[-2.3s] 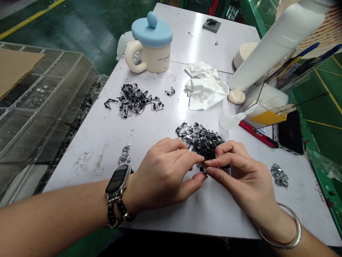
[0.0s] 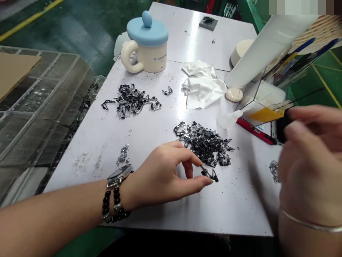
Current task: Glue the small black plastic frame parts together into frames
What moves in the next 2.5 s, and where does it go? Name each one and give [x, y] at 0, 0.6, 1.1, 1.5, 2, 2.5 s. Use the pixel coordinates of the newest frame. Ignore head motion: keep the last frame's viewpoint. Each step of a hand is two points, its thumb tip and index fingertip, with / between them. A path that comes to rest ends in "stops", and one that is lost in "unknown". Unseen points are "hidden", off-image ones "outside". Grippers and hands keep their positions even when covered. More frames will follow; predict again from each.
thin black stick tool: [306, 96] [323, 93] hidden hidden hidden outside
left hand: [209, 181]/[204, 167] [210, 186]/[206, 173] [210, 189]/[207, 175] [211, 189]/[206, 174] [209, 187]/[204, 174] [200, 178]/[201, 172]

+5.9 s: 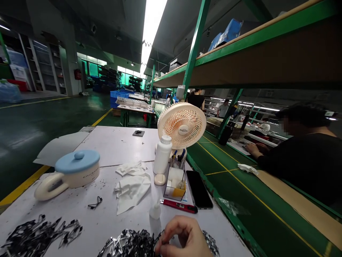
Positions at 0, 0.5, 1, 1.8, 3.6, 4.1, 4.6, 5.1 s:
tiny silver-gray part: hidden [161, 255] outside outside hidden hidden hidden hidden
right hand: [156, 253]/[163, 240] outside/[163, 252] outside outside unknown

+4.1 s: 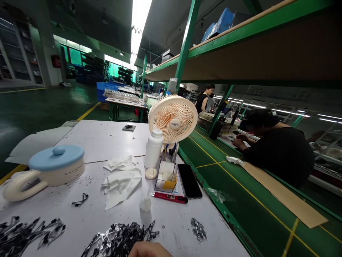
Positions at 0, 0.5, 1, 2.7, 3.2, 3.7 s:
thin black stick tool: hidden hidden hidden [174, 167] [168, 189] [152, 245]

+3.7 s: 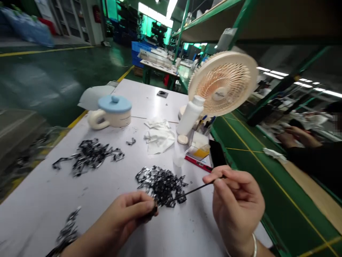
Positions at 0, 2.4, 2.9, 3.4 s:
right hand: [217, 181]/[226, 174] [160, 215]/[153, 197] [161, 209]/[156, 201] [156, 219]/[161, 206]

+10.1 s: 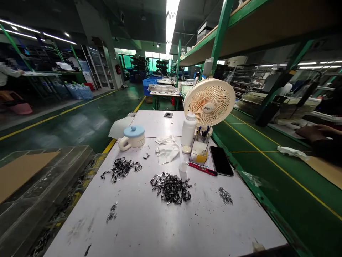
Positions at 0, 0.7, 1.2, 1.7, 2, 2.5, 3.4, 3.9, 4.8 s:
small translucent glue bottle: [183, 166] [183, 166] [183, 166] [183, 166] [183, 166] [183, 166] [183, 166] [195, 166] [188, 181]
small black plastic frame: hidden hidden hidden [143, 158] [141, 160] [166, 203] [177, 205] [166, 206] [168, 207]

